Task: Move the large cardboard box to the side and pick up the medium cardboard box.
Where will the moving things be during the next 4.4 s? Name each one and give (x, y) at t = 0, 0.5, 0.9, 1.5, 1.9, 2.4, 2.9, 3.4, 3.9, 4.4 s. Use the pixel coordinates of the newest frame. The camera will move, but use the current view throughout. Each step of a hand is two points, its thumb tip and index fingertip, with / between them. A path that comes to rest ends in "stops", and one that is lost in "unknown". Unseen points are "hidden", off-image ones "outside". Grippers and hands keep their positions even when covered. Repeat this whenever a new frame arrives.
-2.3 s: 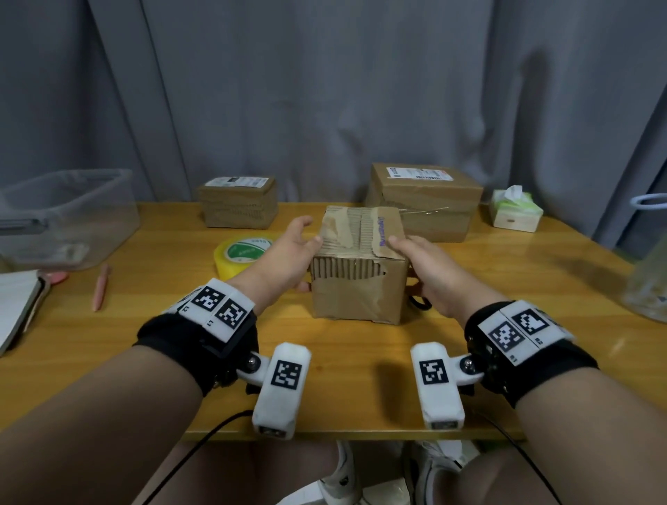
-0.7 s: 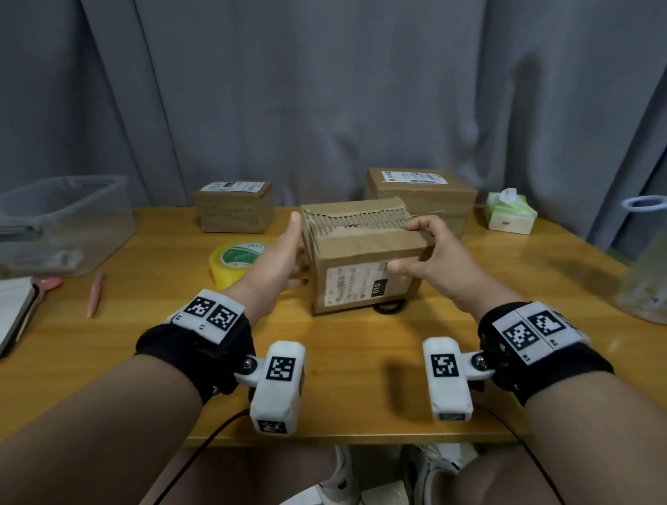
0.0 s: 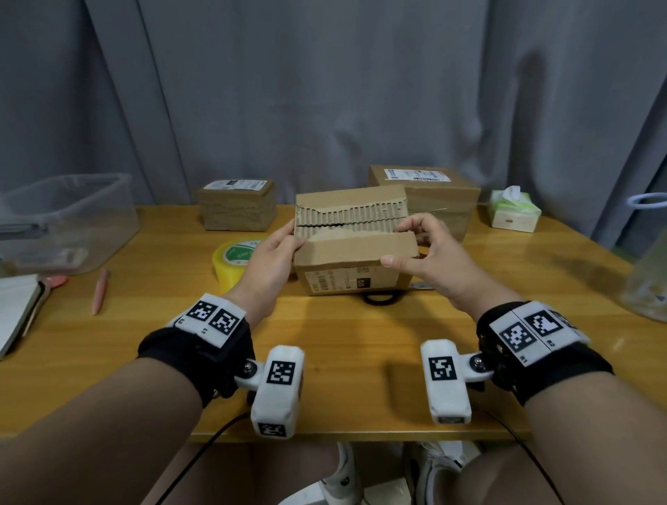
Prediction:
cardboard box with exposed corrugation: (354, 242) (345, 242) (320, 195) (358, 213) (382, 214) (361, 225) (338, 239) (342, 241) (337, 252) (334, 261)
left hand: (301, 236)/(308, 211) (282, 225)/(304, 223) (283, 195)/(268, 167) (307, 198)/(317, 185) (341, 207)/(344, 186) (324, 218)/(318, 196) (302, 212)/(305, 189) (299, 185)/(308, 211) (323, 213)/(310, 205) (364, 244)/(353, 218)
right hand: (382, 259)/(398, 230) (382, 251)/(389, 222) (376, 241)/(367, 206) (378, 266)/(388, 233) (408, 256)/(412, 232) (406, 232)/(398, 225) (395, 245)/(387, 249) (402, 232)/(395, 231) (377, 256)/(367, 262) (395, 280)/(391, 281)

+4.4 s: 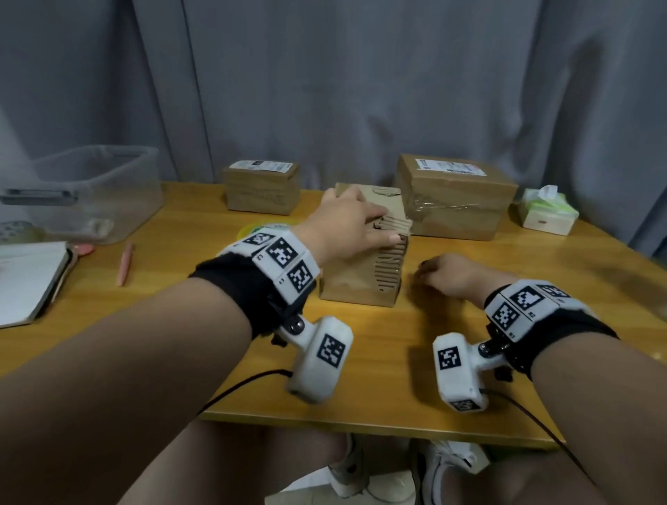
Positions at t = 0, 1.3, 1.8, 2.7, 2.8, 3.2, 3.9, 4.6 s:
cardboard box with exposed corrugation: (365, 250) (369, 242) (372, 246) (405, 244) stops
yellow packing tape roll: (253, 233) (276, 243) (276, 256) (285, 234) (295, 231) (299, 223) (300, 213) (286, 227)
left hand: (399, 234)/(386, 207) (292, 254)/(281, 243) (335, 230)/(324, 209) (303, 223)/(280, 209) (311, 216)/(288, 207) (312, 205)/(301, 211) (323, 166)/(306, 193) (327, 183)/(306, 200)
right hand: (423, 274)/(417, 275) (355, 241)/(379, 212) (367, 263)/(359, 192) (375, 209)/(386, 222) (375, 206)/(394, 223) (373, 206)/(382, 223) (325, 182)/(335, 174) (334, 164)/(347, 181)

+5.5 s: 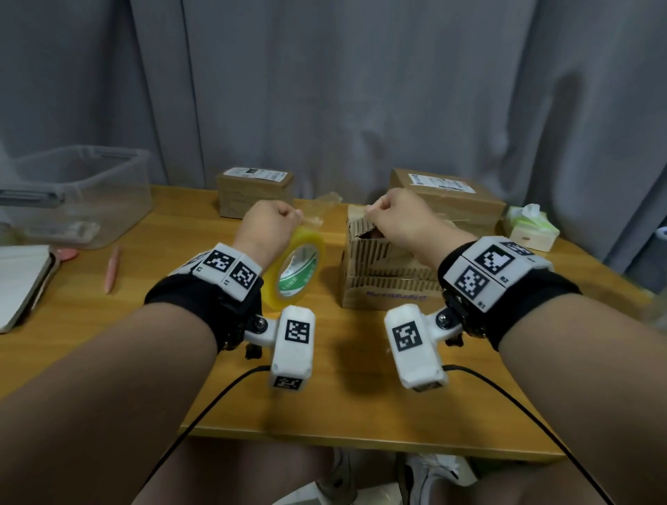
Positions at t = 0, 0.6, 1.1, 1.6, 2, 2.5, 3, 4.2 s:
yellow packing tape roll: (295, 268) (297, 267) (290, 272) (309, 260) (289, 244) (305, 244) (289, 248) (304, 251)
left hand: (300, 208)/(302, 221) (306, 209)/(309, 220) (312, 214)/(312, 224) (334, 200)/(329, 217) (317, 193)/(312, 207) (350, 206)/(326, 218) (340, 209)/(334, 212) (333, 203)/(326, 214)
right hand: (364, 202)/(370, 221) (349, 213)/(350, 186) (353, 209)/(376, 175) (344, 190)/(346, 202) (362, 165)/(359, 176) (427, 212)/(421, 216) (408, 186)/(396, 192) (378, 172)/(374, 186)

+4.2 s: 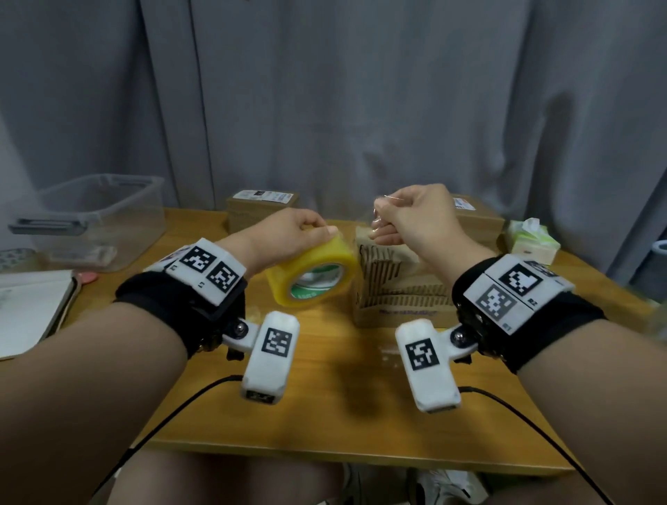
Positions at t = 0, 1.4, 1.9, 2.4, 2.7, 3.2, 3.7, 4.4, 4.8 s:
yellow packing tape roll: (313, 273) (322, 279) (328, 288) (326, 288) (326, 291) (301, 294) (313, 303) (322, 305) (320, 305)
black-handled scissors: (476, 309) (476, 309) (476, 309) (476, 309) (476, 309) (476, 309) (476, 309) (490, 318) (477, 322)
left hand: (338, 226)/(332, 236) (369, 245)/(326, 244) (368, 244)/(353, 254) (367, 249)/(339, 261) (364, 247)/(347, 263) (340, 279)/(333, 258) (354, 288)/(347, 264) (367, 278)/(348, 272) (365, 276)/(346, 270)
right hand: (380, 196)/(377, 210) (386, 237)/(372, 246) (401, 263)/(395, 240) (382, 254)/(396, 259) (365, 244)/(372, 232) (367, 246)/(373, 233) (363, 256)/(374, 234) (479, 298)/(483, 313) (465, 320)/(481, 329)

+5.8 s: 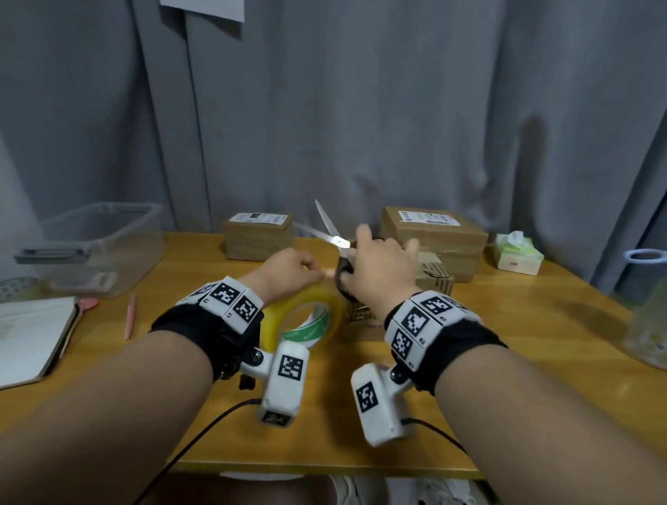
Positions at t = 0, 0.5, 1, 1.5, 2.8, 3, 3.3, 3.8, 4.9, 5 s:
yellow packing tape roll: (302, 319) (307, 322) (314, 318) (312, 318) (301, 320) (303, 321) (279, 323) (288, 313) (402, 328) (405, 345)
black-handled scissors: (342, 246) (365, 258) (407, 308) (379, 323) (361, 350) stops
left hand: (323, 273)/(320, 278) (333, 284)/(329, 287) (339, 289)/(324, 298) (337, 288)/(330, 291) (324, 284)/(324, 287) (328, 285)/(325, 287) (303, 285)/(303, 289) (309, 264)/(309, 264) (374, 259)/(372, 264) (375, 247)/(373, 251)
right hand: (337, 264)/(358, 241) (361, 275)/(371, 250) (376, 297)/(399, 329) (346, 302)/(369, 340) (370, 268)/(372, 277) (340, 260)/(361, 242) (350, 268)/(362, 249) (343, 267)/(352, 245) (376, 278)/(377, 299) (372, 281)/(381, 307)

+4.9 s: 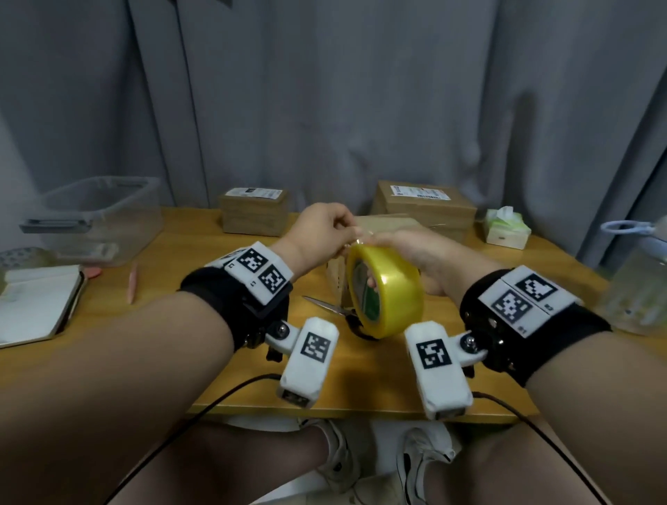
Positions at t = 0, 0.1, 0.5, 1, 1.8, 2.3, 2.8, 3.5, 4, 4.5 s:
cardboard box with exposed corrugation: (380, 250) (380, 250) (380, 250) (380, 250) (380, 250) (386, 248) (383, 250) (377, 260) (373, 259) (380, 264)
yellow packing tape roll: (384, 289) (387, 305) (378, 292) (376, 293) (373, 293) (329, 263) (321, 254) (316, 262) (308, 262) (308, 261)
left hand: (359, 227)/(357, 230) (361, 215)/(358, 219) (345, 216)/(342, 222) (343, 223)/(324, 192) (345, 215)/(323, 220) (344, 225)/(341, 236) (352, 233)/(334, 216) (339, 248)/(334, 225) (333, 249)/(329, 230) (331, 244)/(326, 230)
right hand: (359, 244)/(361, 264) (357, 246)/(366, 272) (368, 242)/(378, 250) (363, 246)/(373, 255) (367, 242)/(374, 248) (369, 200)/(367, 207) (347, 213)/(345, 209) (351, 223)/(362, 206) (346, 227)/(362, 206) (350, 229)/(343, 237)

